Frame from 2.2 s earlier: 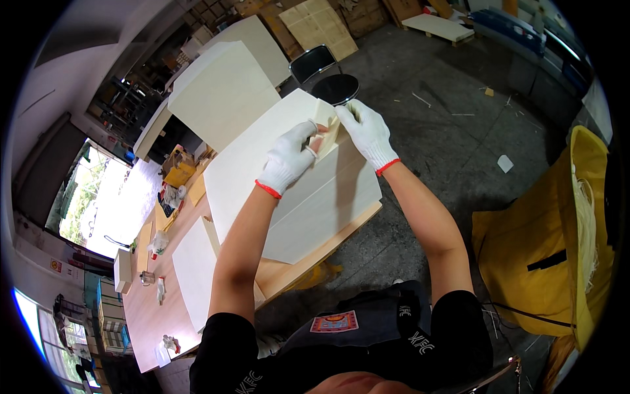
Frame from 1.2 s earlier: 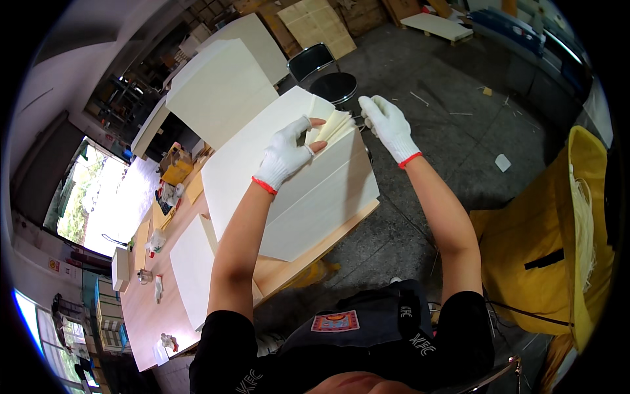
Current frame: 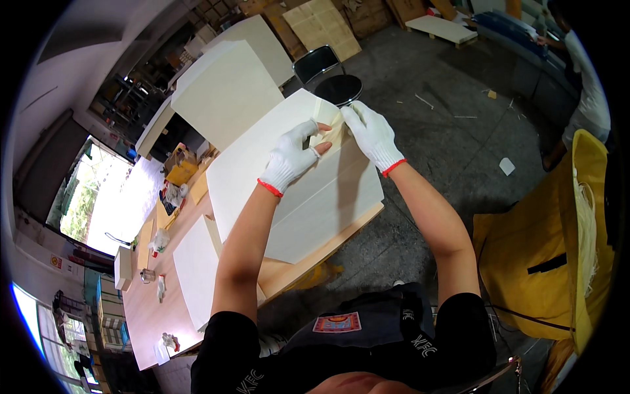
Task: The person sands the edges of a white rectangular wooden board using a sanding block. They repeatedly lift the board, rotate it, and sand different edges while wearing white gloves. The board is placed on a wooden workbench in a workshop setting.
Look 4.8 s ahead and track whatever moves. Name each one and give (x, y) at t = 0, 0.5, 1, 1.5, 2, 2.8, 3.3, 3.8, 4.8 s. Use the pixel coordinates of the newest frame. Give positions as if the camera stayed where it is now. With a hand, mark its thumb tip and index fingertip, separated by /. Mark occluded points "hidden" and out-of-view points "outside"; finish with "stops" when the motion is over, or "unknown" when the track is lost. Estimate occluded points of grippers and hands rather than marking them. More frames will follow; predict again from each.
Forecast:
batch of white paper sheets: (266, 152) (266, 152) (266, 152) (265, 152) (265, 152) (263, 152) (182, 157) (159, 226) (159, 273)
left hand: (327, 146)/(323, 130) (320, 136)/(324, 125) (326, 144)/(326, 129) (330, 147)/(326, 131) (325, 143)/(327, 134) (313, 158)/(320, 131) (161, 147)/(162, 141) (144, 244)/(139, 234) (157, 289)/(143, 280)
right hand: (344, 108)/(352, 120) (344, 107)/(352, 121) (345, 107)/(352, 120) (344, 107)/(351, 120) (343, 109)/(352, 121) (367, 101)/(373, 111) (228, 230)/(229, 196) (254, 245)/(234, 213) (186, 244)/(182, 227)

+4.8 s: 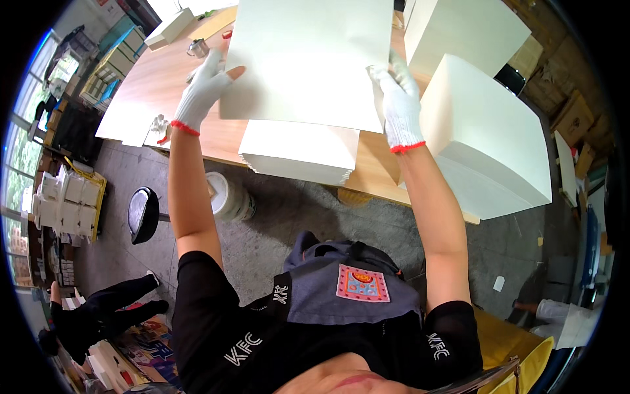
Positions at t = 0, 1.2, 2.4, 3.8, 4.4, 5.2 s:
batch of white paper sheets: (307, 54) (300, 101) (305, 102) (361, 103) stops
batch of white paper sheets: (495, 120) (495, 120) (495, 120) (490, 106) stops
left hand: (244, 64)/(231, 41) (240, 154)/(234, 152) (245, 154)/(242, 147) (521, 157)/(529, 158) (529, 169)/(533, 161) (527, 174)/(532, 164)
right hand: (375, 70)/(379, 50) (347, 171)/(340, 153) (345, 176)/(340, 161) (542, 168)/(548, 175) (556, 175)/(543, 174) (555, 175)/(541, 176)

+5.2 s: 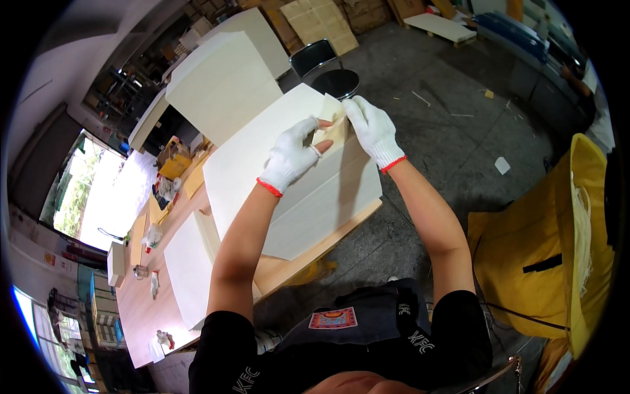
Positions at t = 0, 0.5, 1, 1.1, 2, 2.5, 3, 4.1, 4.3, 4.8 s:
left hand: (330, 144)/(327, 128) (323, 134)/(325, 120) (320, 131)/(324, 120) (322, 134)/(324, 124) (328, 143)/(325, 126) (323, 135)/(326, 124) (324, 134)/(327, 124) (318, 133)/(328, 128) (329, 141)/(331, 128) (321, 133)/(326, 121)

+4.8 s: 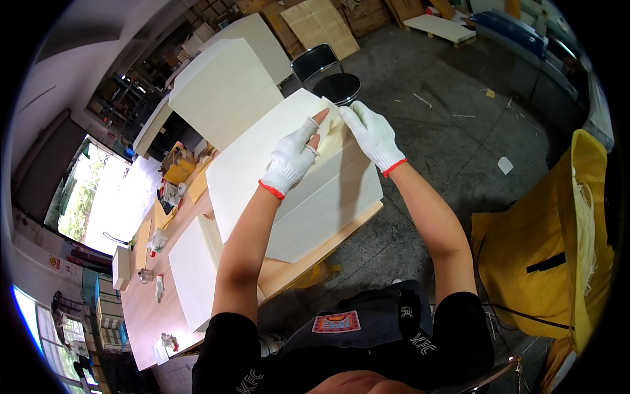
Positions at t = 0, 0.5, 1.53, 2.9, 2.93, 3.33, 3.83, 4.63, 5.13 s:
batch of white paper sheets: (266, 152) (266, 152) (263, 150) (129, 251) (129, 252) (180, 253) (201, 273) stops
left hand: (320, 137)/(325, 125) (330, 148)/(326, 131) (300, 165)/(297, 141) (139, 264)/(137, 250) (141, 266)/(139, 255) (163, 299)/(151, 290) (204, 321)/(198, 315) (206, 326)/(201, 324) (207, 327)/(202, 324)
right hand: (345, 108)/(352, 119) (346, 109)/(351, 117) (338, 176)/(325, 141) (193, 249)/(163, 240) (191, 246)/(161, 244) (197, 249)/(194, 230) (229, 276)/(236, 259) (249, 290)/(233, 286) (250, 290)/(234, 286)

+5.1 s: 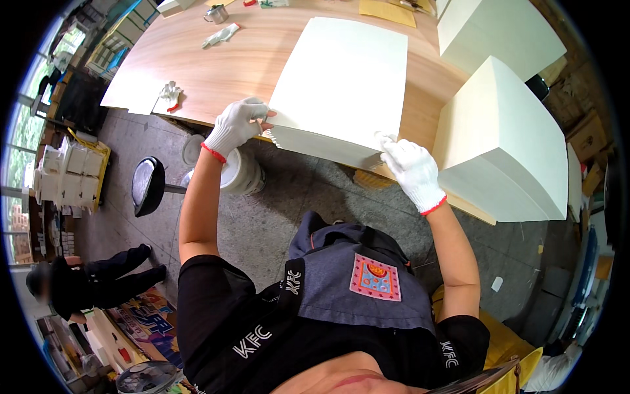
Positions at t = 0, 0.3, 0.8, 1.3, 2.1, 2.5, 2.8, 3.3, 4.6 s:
batch of white paper sheets: (344, 77) (343, 76) (344, 77) (358, 73) stops
left hand: (269, 127)/(266, 119) (267, 127)/(270, 115) (263, 125)/(266, 116) (321, 104)/(329, 79) (548, 340)/(565, 314) (552, 342)/(568, 316) (530, 355)/(557, 306) unknown
right hand: (386, 156)/(379, 135) (386, 157)/(380, 136) (384, 159)/(382, 145) (379, 169)/(380, 146) (467, 228)/(474, 215) (463, 232)/(468, 220) (457, 224)/(460, 212) (447, 231)/(449, 218) (451, 237)/(454, 226)

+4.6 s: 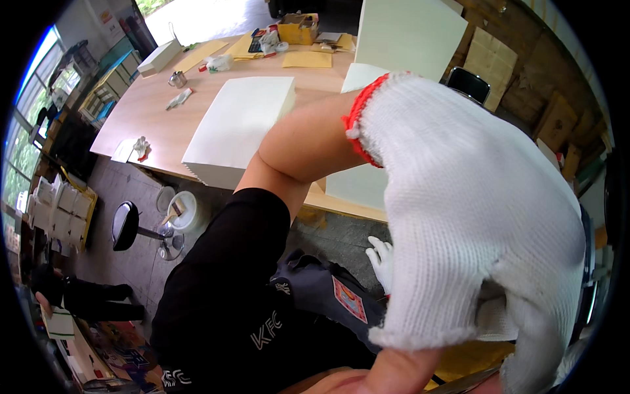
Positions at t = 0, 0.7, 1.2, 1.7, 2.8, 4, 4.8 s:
batch of white paper sheets: (364, 79) (364, 79) (364, 79) (364, 79) (364, 79) (364, 79) (432, 113)
left hand: (532, 244)/(528, 209) (536, 248)/(536, 204) (524, 285)/(537, 228) (347, 374)/(461, 360) (442, 363)/(451, 342) (438, 159)/(455, 124) (453, 150)/(464, 146)
right hand: (366, 248)/(370, 237) (365, 253)/(368, 242) (365, 254)/(367, 243) (357, 253)/(358, 242) (353, 259)/(354, 250) (482, 204)/(481, 198) (490, 151)/(480, 165)

